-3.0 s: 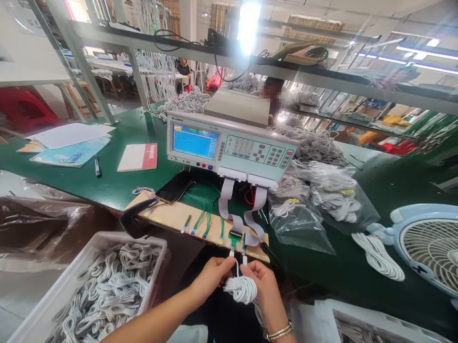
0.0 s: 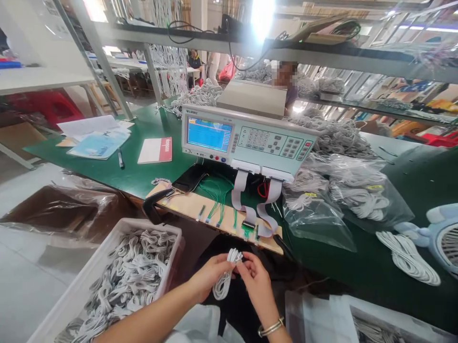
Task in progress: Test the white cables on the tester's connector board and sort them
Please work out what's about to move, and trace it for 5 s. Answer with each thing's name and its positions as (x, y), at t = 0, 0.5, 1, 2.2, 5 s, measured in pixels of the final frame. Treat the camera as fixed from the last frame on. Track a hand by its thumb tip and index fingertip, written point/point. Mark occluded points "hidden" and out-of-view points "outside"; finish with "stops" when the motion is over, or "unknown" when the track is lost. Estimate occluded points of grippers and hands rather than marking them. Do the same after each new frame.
coiled white cable: (226, 273) (237, 278) (243, 291) (254, 267) hidden
left hand: (235, 263)/(240, 261) (240, 280)/(245, 277) unknown
right hand: (241, 263)/(242, 255) (244, 280)/(246, 275) (252, 286)/(251, 280) (260, 256)/(255, 250) outside

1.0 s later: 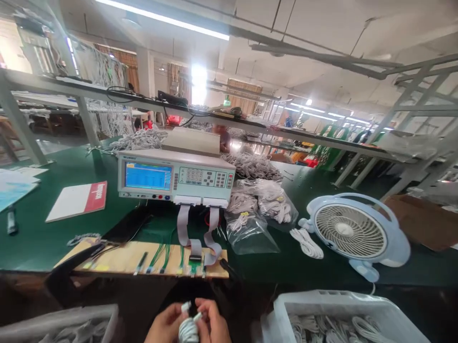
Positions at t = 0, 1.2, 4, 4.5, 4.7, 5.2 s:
coiled white cable: (188, 329) (198, 294) hidden hidden hidden hidden
coiled white cable: hidden hidden outside (171, 336) (177, 328) (200, 308)
coiled white cable: hidden hidden outside (228, 308) outside outside
right hand: (198, 318)/(197, 312) (202, 278)/(199, 275) outside (229, 272)/(228, 267) (197, 298)/(194, 314) (203, 285)/(203, 294)

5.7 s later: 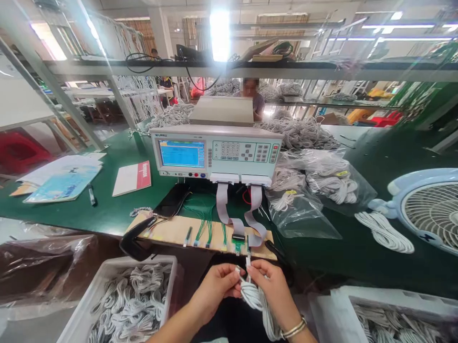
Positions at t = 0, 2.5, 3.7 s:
coiled white cable: (250, 293) (246, 303) (246, 289)
left hand: (241, 272)/(246, 275) (233, 280)/(237, 283) (240, 259)/(236, 269)

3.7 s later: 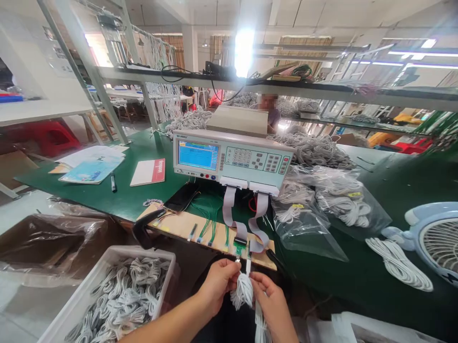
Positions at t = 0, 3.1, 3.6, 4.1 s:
coiled white cable: (260, 326) hidden hidden (226, 293)
left hand: (240, 260)/(235, 270) (203, 199)/(198, 190) (212, 218)/(217, 217) (233, 311)/(234, 279)

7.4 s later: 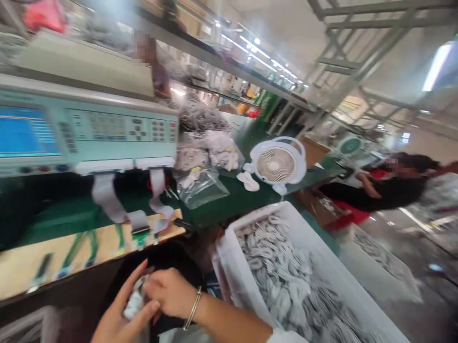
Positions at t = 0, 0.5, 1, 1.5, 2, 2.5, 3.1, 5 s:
coiled white cable: hidden hidden (289, 257) (140, 289) (161, 274) (161, 268) (157, 268) hidden
coiled white cable: hidden hidden (308, 301) (186, 293) (180, 298) (181, 280) (184, 289) hidden
right hand: (146, 288)/(147, 298) (292, 280)/(295, 272) (299, 273)/(290, 255) (172, 268)/(161, 266) (162, 252)/(163, 257) (155, 245)/(155, 248) (162, 249)/(158, 248) unknown

